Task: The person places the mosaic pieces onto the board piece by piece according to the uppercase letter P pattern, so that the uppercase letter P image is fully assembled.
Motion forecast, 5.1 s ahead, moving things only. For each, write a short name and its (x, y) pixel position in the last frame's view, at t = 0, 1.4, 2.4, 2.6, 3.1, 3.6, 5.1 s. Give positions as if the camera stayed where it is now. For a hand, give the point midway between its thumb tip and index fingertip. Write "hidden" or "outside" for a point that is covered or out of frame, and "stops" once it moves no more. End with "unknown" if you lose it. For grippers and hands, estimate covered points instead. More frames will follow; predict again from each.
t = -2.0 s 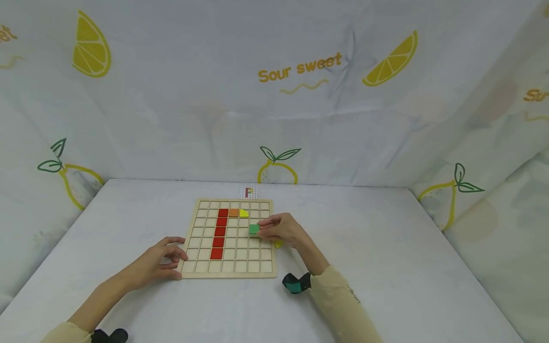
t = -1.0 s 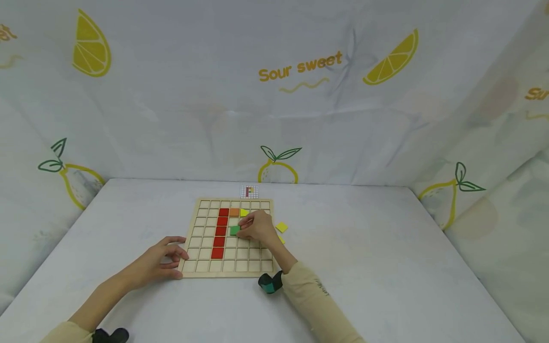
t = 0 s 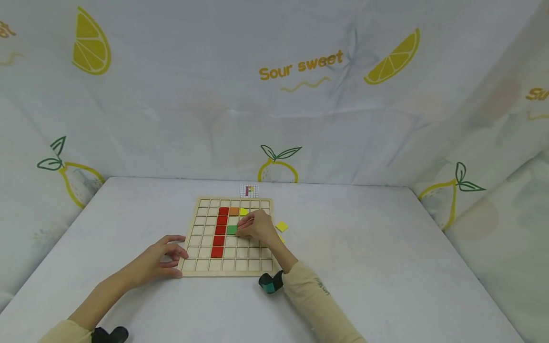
yellow quarter-circle tile: (282, 240) (279, 240) (284, 259) (284, 259) (283, 261) (287, 255) (287, 229)
right hand: (243, 230) (285, 234) (294, 260) (292, 261) (289, 263) (293, 259) (295, 232)

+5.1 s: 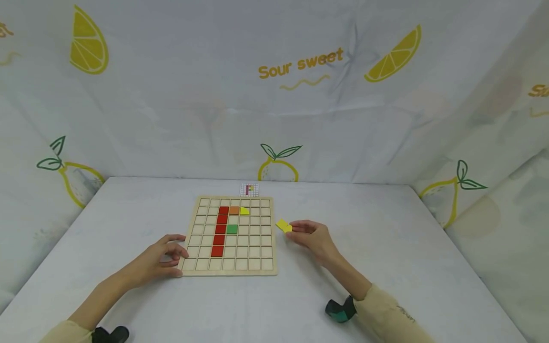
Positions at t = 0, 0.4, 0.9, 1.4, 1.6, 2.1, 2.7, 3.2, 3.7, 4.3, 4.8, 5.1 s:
yellow quarter-circle tile: (287, 228) (274, 225) (256, 225) (247, 227) (246, 227) stops
right hand: (295, 231) (281, 228) (262, 227) (252, 229) (251, 230) (251, 230) (251, 230) (261, 224) (292, 214) (293, 214) (292, 221) (292, 224)

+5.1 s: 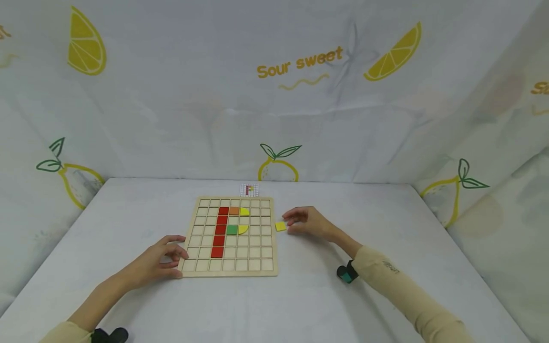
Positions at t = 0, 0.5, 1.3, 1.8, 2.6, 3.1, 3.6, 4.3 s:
yellow square tile: (280, 226) (281, 226) (281, 226) (284, 220) (281, 217) (267, 217) (255, 217) hidden
right hand: (292, 225) (290, 227) (289, 228) (293, 222) (292, 218) (276, 218) (264, 217) unknown

